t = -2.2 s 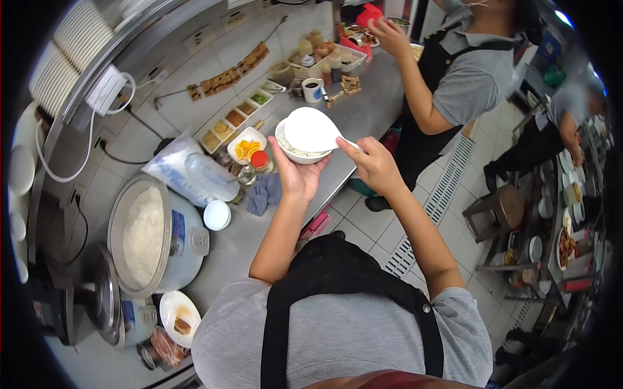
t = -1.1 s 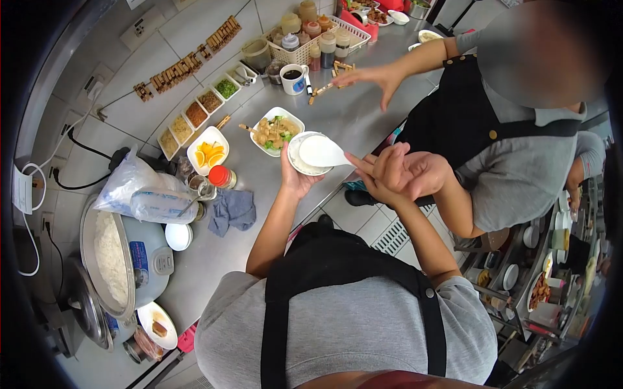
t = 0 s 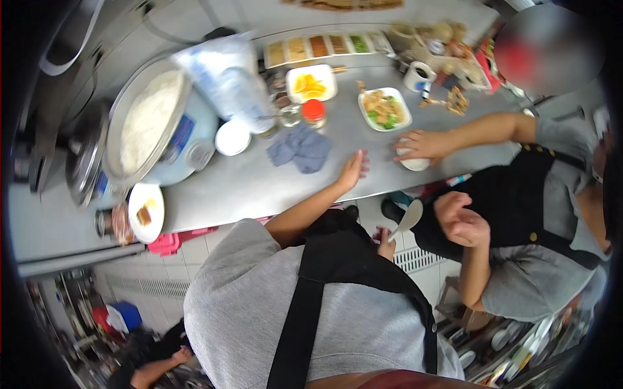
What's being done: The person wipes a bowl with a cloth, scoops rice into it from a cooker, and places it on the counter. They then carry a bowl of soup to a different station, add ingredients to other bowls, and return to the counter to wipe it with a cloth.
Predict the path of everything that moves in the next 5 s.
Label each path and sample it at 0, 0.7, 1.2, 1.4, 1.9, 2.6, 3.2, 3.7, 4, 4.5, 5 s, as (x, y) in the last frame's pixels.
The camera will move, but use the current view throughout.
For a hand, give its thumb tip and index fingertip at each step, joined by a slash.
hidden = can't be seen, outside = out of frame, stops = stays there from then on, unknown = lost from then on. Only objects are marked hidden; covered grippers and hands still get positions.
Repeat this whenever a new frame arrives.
white rice paddle: (409, 218) (129, 231) (100, 225) (100, 225) (100, 225) (100, 225) (100, 225) (100, 225) (100, 225) hidden hidden
large steel rice cooker lid: (86, 148) (86, 148) (87, 156) (93, 152) (138, 115) (145, 113) (138, 121) (139, 115) stops
left hand: (356, 152)/(365, 154) (132, 241)/(137, 239) (99, 233)/(97, 236) (103, 252)/(107, 252) (88, 252)/(92, 251) (111, 226)/(114, 222) (112, 222)/(116, 218) (157, 250)/(161, 247) (218, 252)/(223, 248) (326, 169)/(329, 156) (385, 122)/(375, 107)
right hand: (386, 227)/(377, 228) (165, 261)/(158, 250) (67, 158)/(70, 141) (71, 152)/(75, 143) (107, 120)/(115, 112) (116, 117)/(120, 112) (102, 127)/(115, 115) (307, 279)/(309, 276) (284, 314)/(283, 316) (335, 294)/(328, 299) (376, 250)/(372, 260)

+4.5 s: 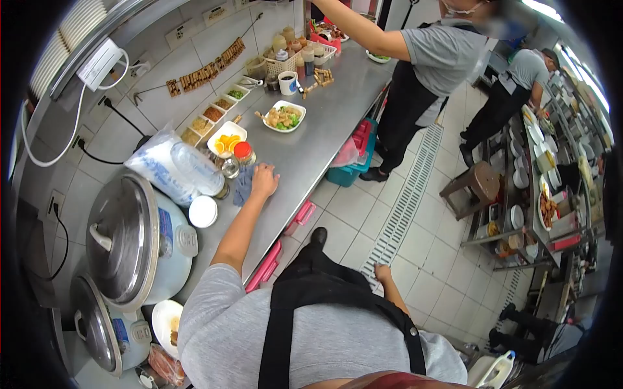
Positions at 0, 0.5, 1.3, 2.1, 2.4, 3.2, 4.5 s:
blue cloth: (245, 185) (245, 185) (264, 148) (288, 151) (248, 204) hidden hidden
square white dish of stir-fry: (283, 117) (289, 113) (318, 103) (318, 103) (318, 103) (318, 103) hidden
left hand: (280, 174)/(274, 166) (290, 123)/(277, 121) (278, 128)/(266, 124) (310, 159)/(310, 147) (273, 199)/(265, 189) (354, 229)/(347, 233) (446, 135)/(443, 138)
right hand: (372, 263)/(372, 273) (364, 204)/(368, 213) (386, 206)/(390, 215) (385, 224)/(390, 232) (395, 226)/(394, 235) (397, 289)/(395, 288) (548, 161)/(545, 170)

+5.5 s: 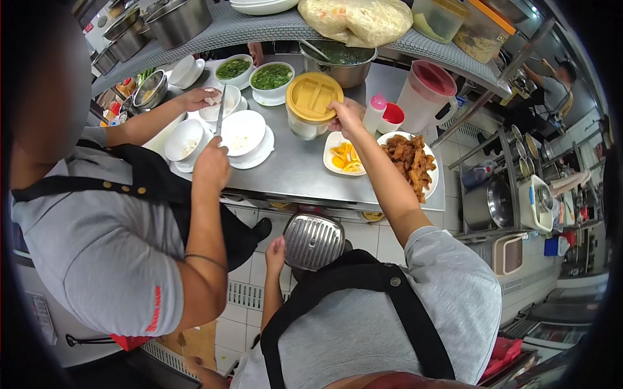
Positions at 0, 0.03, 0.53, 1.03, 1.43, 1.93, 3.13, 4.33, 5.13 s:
pitcher with yellow lid: (312, 104) (315, 101) (342, 103) (399, 155) (410, 161) (410, 166) (344, 94) (367, 167) (398, 194)
white bowl of green soup: (272, 79) (272, 79) (272, 79) (272, 80) (272, 79) (277, 87) (292, 112) (297, 120) (297, 120)
white saucer: (271, 99) (271, 99) (271, 99) (279, 96) (280, 95) (285, 104) (299, 135) (304, 144) (304, 144)
left hand: (282, 241)/(282, 239) (285, 233)/(286, 230) (287, 116)/(288, 118) (281, 101)/(277, 103) (281, 101)/(273, 104) (286, 109)/(277, 111) (296, 141)/(290, 141) (252, 158)/(249, 158) (317, 153)/(317, 158)
right hand: (328, 105)/(328, 113) (331, 101)/(330, 108) (366, 106)/(363, 102) (426, 157)/(417, 145) (437, 164)/(430, 156) (437, 171)/(430, 161) (365, 104)/(364, 99) (392, 176)/(391, 160) (420, 206)/(420, 190)

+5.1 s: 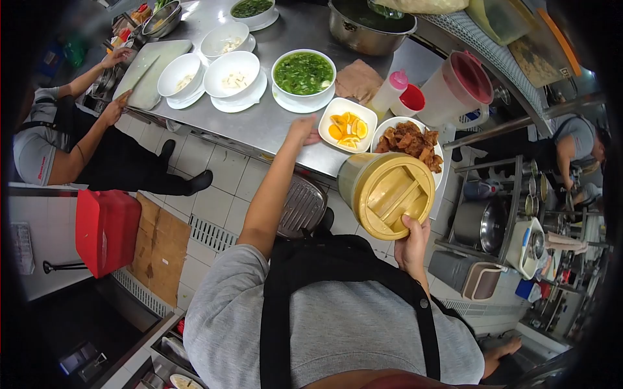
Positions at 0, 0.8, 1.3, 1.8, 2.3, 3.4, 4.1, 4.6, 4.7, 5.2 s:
pitcher with yellow lid: (387, 193) (387, 180) (346, 57) (321, 59) (317, 59) (317, 59) (317, 59) (317, 59) (317, 59) hidden
white bowl of green soup: (304, 75) (293, 88) (284, 111) (283, 113) (283, 112) (271, 117) (280, 217) (331, 326) (339, 342) outside
white saucer: (303, 102) (294, 117) (283, 143) (285, 145) (286, 144) (277, 152) (297, 241) (354, 335) (361, 347) outside
left hand: (315, 116)/(314, 121) (282, 121)/(274, 120) (271, 144)/(263, 143) (262, 142)/(262, 147) (254, 135)/(263, 141) (247, 143)/(254, 143) (265, 248)/(268, 239) (331, 354)/(328, 339) (341, 367)/(337, 353) outside
right hand: (407, 216)/(414, 197) (408, 204)/(415, 182) (361, 66)/(363, 71) (335, 59)/(331, 72) (298, 83)/(297, 93) (285, 87)/(278, 95) unknown

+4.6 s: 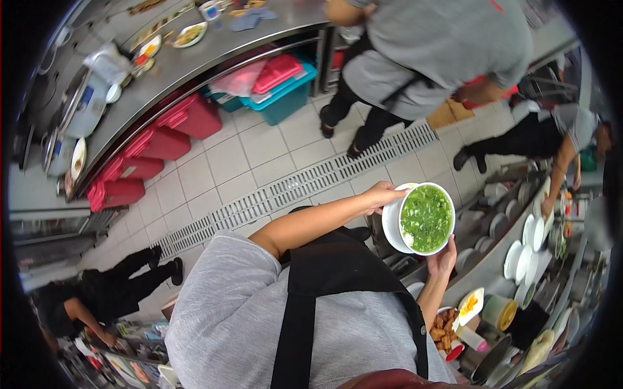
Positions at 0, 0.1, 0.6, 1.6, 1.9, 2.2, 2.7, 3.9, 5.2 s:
blue cloth: (252, 18) (252, 18) (252, 18) (252, 18) (252, 18) (252, 18) (252, 14) outside hidden
white bowl of green soup: (426, 218) (406, 207) (272, 110) (217, 38) (220, 35) (219, 37) (219, 37) (225, 22) hidden
white saucer: (391, 222) (370, 214) (256, 139) (211, 57) (213, 55) (216, 60) (211, 57) (228, 37) hidden
left hand: (411, 193)/(401, 195) (383, 182)/(376, 184) (228, 106)/(238, 116) (193, 41)/(202, 47) (195, 40)/(203, 46) (195, 44)/(203, 47) (197, 47)/(200, 52) (211, 38)/(215, 40) (469, 221)/(470, 222)
right hand: (452, 236)/(444, 227) (436, 221)/(426, 212) (304, 94)/(293, 97) (236, 22)/(233, 28) (237, 19)/(233, 23) (234, 16)/(231, 21) (245, 19)/(256, 12) (263, 109)/(279, 104) (498, 294)/(504, 302)

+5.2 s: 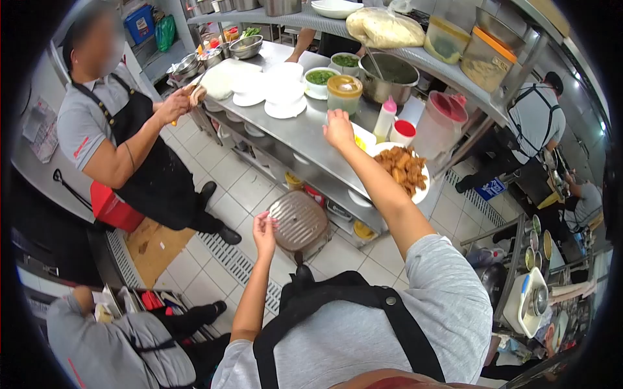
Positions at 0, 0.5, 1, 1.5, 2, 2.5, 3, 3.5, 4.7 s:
pitcher with yellow lid: (344, 94) (357, 93) (380, 107) stops
white bowl of green soup: (320, 79) (320, 79) (323, 80) (323, 83) (326, 92) (321, 106) (316, 112) (315, 112) (292, 170)
white saucer: (318, 94) (318, 94) (324, 91) (323, 95) (325, 105) (320, 120) (315, 128) (320, 127) (306, 197)
left hand: (268, 218)/(268, 213) (303, 135)/(302, 135) (288, 113)/(280, 116) (278, 113)/(275, 115) (277, 109)/(274, 110) (289, 103)/(289, 108) (296, 99)/(300, 103) (295, 103)/(299, 104) (266, 180)/(268, 176)
right hand: (325, 129)/(331, 115) (348, 97)/(343, 85) (328, 99)/(334, 98) (330, 96)/(338, 92) (335, 107)/(344, 102) (335, 112)/(339, 109) (338, 110)/(335, 116) (336, 104)/(331, 114) (313, 147)/(308, 161)

